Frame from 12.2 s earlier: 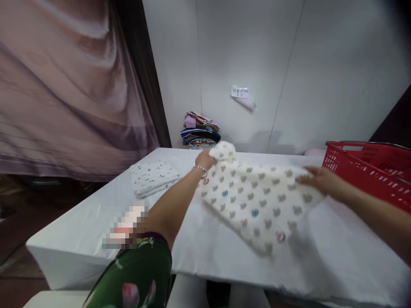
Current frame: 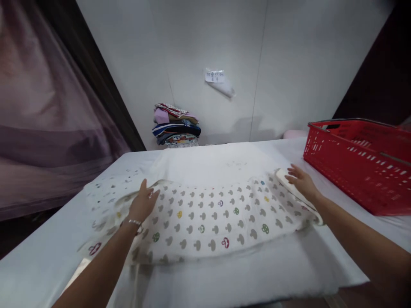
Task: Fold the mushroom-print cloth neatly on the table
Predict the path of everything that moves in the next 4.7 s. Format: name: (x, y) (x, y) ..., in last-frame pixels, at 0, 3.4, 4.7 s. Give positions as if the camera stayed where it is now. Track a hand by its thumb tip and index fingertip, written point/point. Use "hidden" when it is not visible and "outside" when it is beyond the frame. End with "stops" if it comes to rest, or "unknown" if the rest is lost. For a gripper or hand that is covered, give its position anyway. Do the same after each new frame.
mushroom-print cloth: (215, 214) (218, 209) (213, 223)
smartphone with lit screen: (78, 272) (94, 266) (29, 290)
left hand: (159, 192)/(147, 181) (102, 272)/(76, 268) (154, 233)/(162, 227)
right hand: (285, 176)/(289, 167) (269, 238)/(260, 226) (275, 240)/(266, 234)

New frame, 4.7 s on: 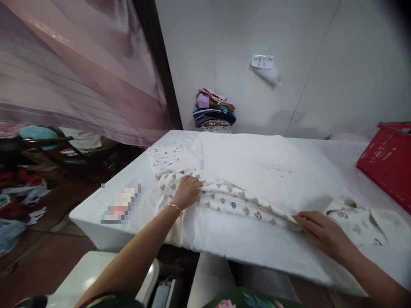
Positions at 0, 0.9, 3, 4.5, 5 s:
mushroom-print cloth: (244, 197) (250, 205) (243, 182) (232, 188) (227, 183)
left hand: (196, 190)/(202, 188) (209, 187)/(218, 177) unknown
right hand: (304, 227)/(294, 220) (319, 217)/(314, 215) (313, 149)/(320, 145) outside/(406, 246) outside

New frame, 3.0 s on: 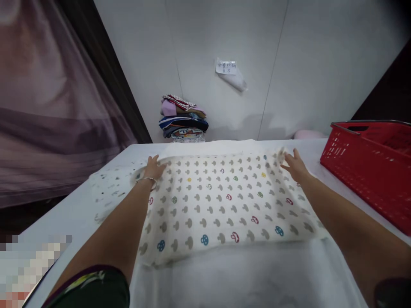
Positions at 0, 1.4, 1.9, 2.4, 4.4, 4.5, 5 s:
mushroom-print cloth: (222, 198) (209, 210) (202, 206) (207, 216) stops
right hand: (285, 155)/(290, 149) (396, 259)/(378, 244) (401, 227)/(384, 215) (360, 204)/(355, 195) (369, 204)/(365, 194) (359, 200)/(352, 190) (268, 189)/(265, 185)

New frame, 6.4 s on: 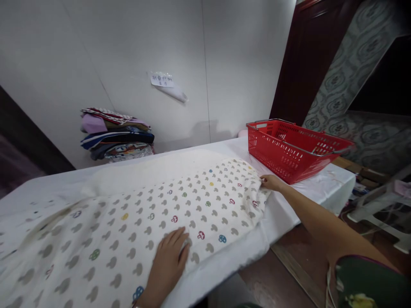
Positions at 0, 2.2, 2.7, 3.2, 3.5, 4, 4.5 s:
mushroom-print cloth: (151, 222) (184, 224) (185, 222) (181, 236) (180, 231) (178, 226) (176, 199)
left hand: (187, 246)/(189, 234) outside outside outside/(66, 287) (98, 219)/(108, 209) (91, 210)/(94, 214) (105, 160)/(100, 161)

